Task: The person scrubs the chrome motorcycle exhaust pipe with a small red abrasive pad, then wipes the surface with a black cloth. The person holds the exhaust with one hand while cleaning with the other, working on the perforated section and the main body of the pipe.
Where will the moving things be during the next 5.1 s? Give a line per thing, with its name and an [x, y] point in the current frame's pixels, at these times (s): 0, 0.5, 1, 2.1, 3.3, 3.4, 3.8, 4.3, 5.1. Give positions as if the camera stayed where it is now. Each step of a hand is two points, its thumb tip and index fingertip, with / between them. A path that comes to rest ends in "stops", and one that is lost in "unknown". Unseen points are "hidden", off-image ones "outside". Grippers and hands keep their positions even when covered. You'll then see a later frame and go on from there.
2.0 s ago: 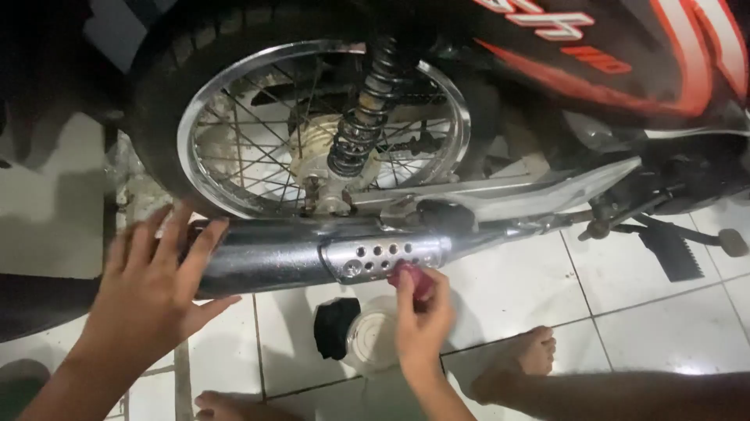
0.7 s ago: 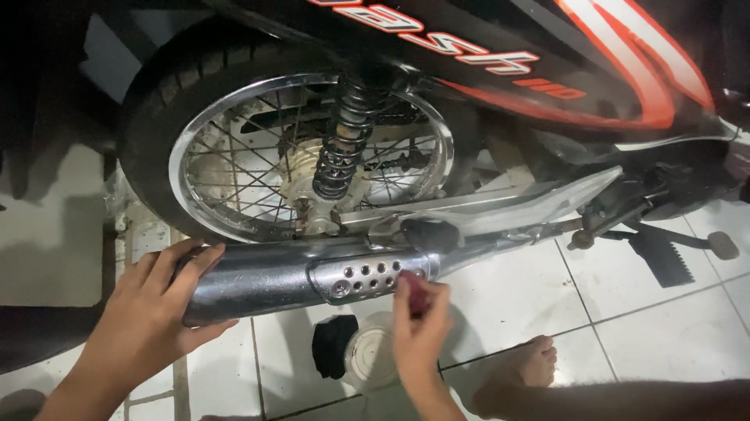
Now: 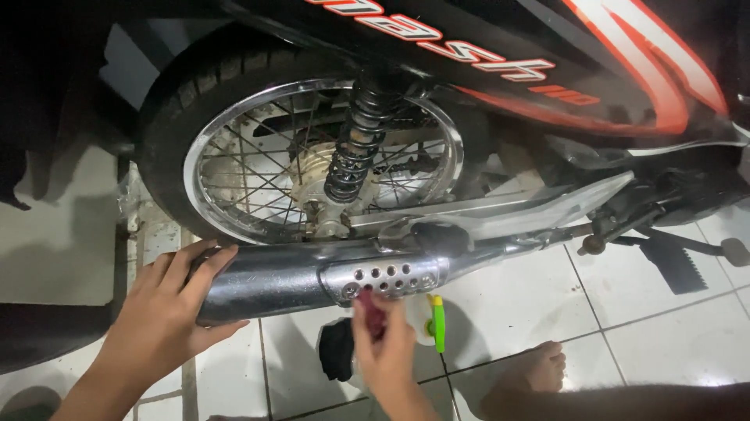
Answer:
small red abrasive pad: [371, 311] [374, 309] [375, 310] [415, 297] [390, 304] [393, 302] [404, 300] [415, 294] [434, 291]
right hand: [354, 311]/[366, 307] [358, 308]/[369, 301] [360, 312]/[367, 303] [400, 292]/[407, 292] [376, 298]/[386, 299] [377, 298]/[388, 302] [389, 295]/[396, 295] [399, 288]/[407, 287] [416, 279]/[419, 280]

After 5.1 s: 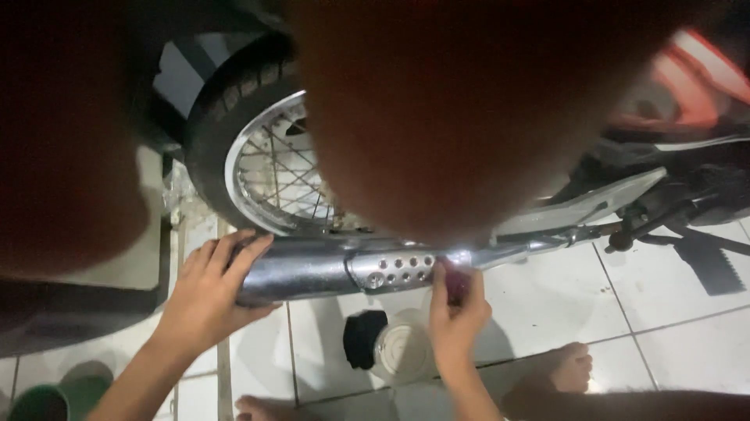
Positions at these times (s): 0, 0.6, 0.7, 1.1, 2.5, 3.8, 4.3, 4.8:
small red abrasive pad: [456, 282] [418, 289] [439, 291] [436, 290] [423, 289] [365, 294] [355, 302] [351, 293]
left hand: [272, 309]/[269, 238] [276, 307]/[269, 238] [277, 307]/[269, 237] [276, 308]/[268, 238] [279, 305]/[270, 238] [287, 304]/[274, 239] [284, 304]/[273, 238] [272, 309]/[270, 240]
right hand: [439, 270]/[441, 271] [401, 283]/[407, 287] [418, 278]/[420, 276] [416, 279]/[420, 275] [405, 283]/[405, 273] [347, 289]/[358, 281] [341, 294]/[347, 288] [341, 288]/[348, 283]

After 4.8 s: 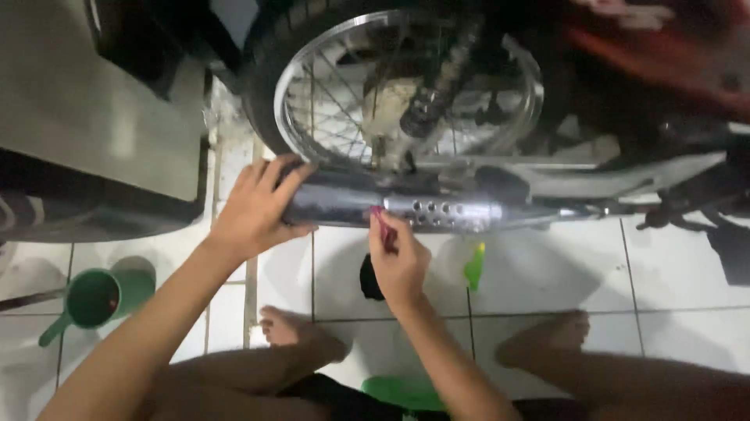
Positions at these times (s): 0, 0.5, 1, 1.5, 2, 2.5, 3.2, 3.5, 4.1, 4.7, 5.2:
small red abrasive pad: [383, 227] [383, 227] [378, 225] [377, 225] [379, 228] [384, 221] [355, 234] [367, 228] [370, 221] [367, 218] [359, 219]
right hand: [375, 221]/[381, 217] [370, 221]/[377, 222] [369, 223]/[376, 217] [368, 224]/[373, 220] [373, 224]/[377, 221] [377, 218]/[382, 214] [346, 226]/[349, 219] [356, 227]/[368, 217] [357, 228]/[371, 214] [353, 218]/[370, 204] [341, 222]/[360, 204]

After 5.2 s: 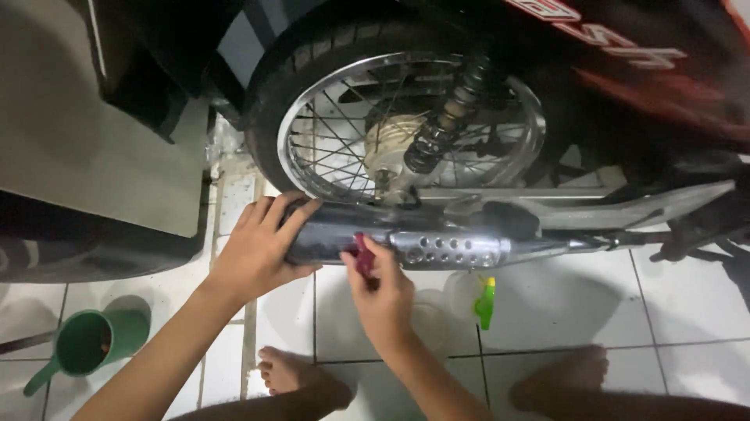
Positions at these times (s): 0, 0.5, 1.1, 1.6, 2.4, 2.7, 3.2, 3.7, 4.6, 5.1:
small red abrasive pad: [364, 256] [353, 246] [346, 247] [333, 241] [306, 233] [327, 247] [334, 255] [337, 258] [415, 257] [418, 251]
left hand: [312, 270]/[320, 205] [314, 269]/[319, 203] [317, 272]/[303, 195] [312, 272]/[292, 199] [313, 277]/[292, 195] [288, 256]/[293, 197] [270, 247]/[288, 204] [270, 247]/[291, 203] [309, 279]/[301, 202] [293, 292]/[301, 204]
right hand: [345, 260]/[365, 241] [342, 263]/[350, 231] [336, 262]/[347, 226] [324, 256]/[331, 218] [301, 250]/[304, 212] [322, 266]/[328, 231] [328, 270]/[335, 246] [333, 270]/[341, 248] [405, 269]/[423, 250] [408, 260]/[424, 240]

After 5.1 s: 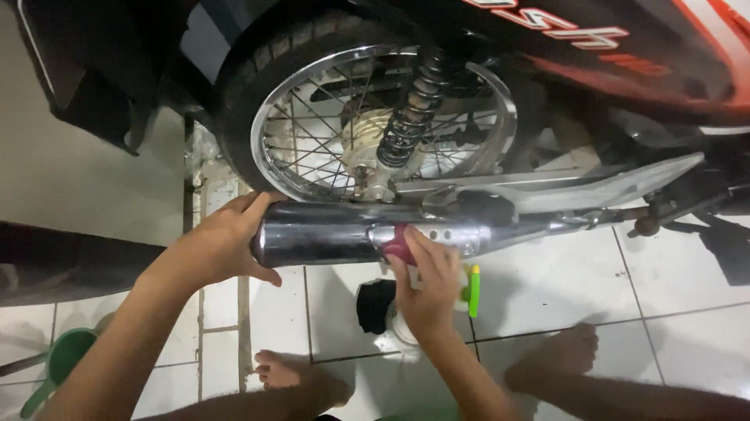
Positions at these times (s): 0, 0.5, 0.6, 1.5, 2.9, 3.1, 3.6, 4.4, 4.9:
small red abrasive pad: [400, 244] [402, 237] [402, 238] [388, 234] [371, 229] [386, 222] [372, 228] [402, 225] [418, 229]
left hand: [278, 294]/[280, 205] [277, 289]/[278, 201] [272, 283]/[281, 203] [245, 261]/[270, 201] [247, 249]/[269, 195] [243, 244]/[276, 188] [251, 250]/[278, 189] [255, 257]/[278, 185] [259, 263]/[280, 185]
right hand: [390, 254]/[405, 233] [392, 249]/[405, 227] [393, 249]/[407, 228] [381, 248]/[394, 228] [363, 240]/[374, 224] [382, 232]/[394, 217] [366, 240]/[379, 224] [398, 233]/[410, 216] [410, 232]/[416, 217]

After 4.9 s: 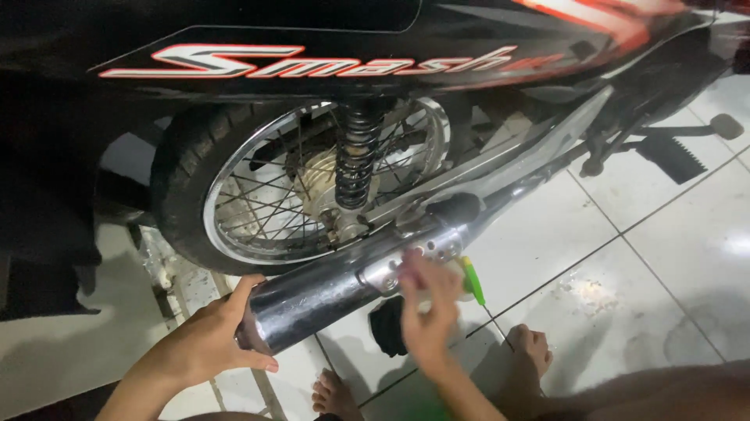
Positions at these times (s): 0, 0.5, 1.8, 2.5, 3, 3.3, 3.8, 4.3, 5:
small red abrasive pad: [411, 269] [403, 277] [391, 278] [440, 257] [415, 267] [401, 273] [407, 276] [366, 288] [310, 326]
right hand: [405, 274]/[405, 259] [400, 287]/[406, 271] [393, 289]/[396, 273] [435, 259]/[443, 244] [411, 273]/[412, 262] [396, 281]/[404, 267] [406, 276]/[407, 264] [364, 300]/[368, 283] [321, 339]/[310, 321]

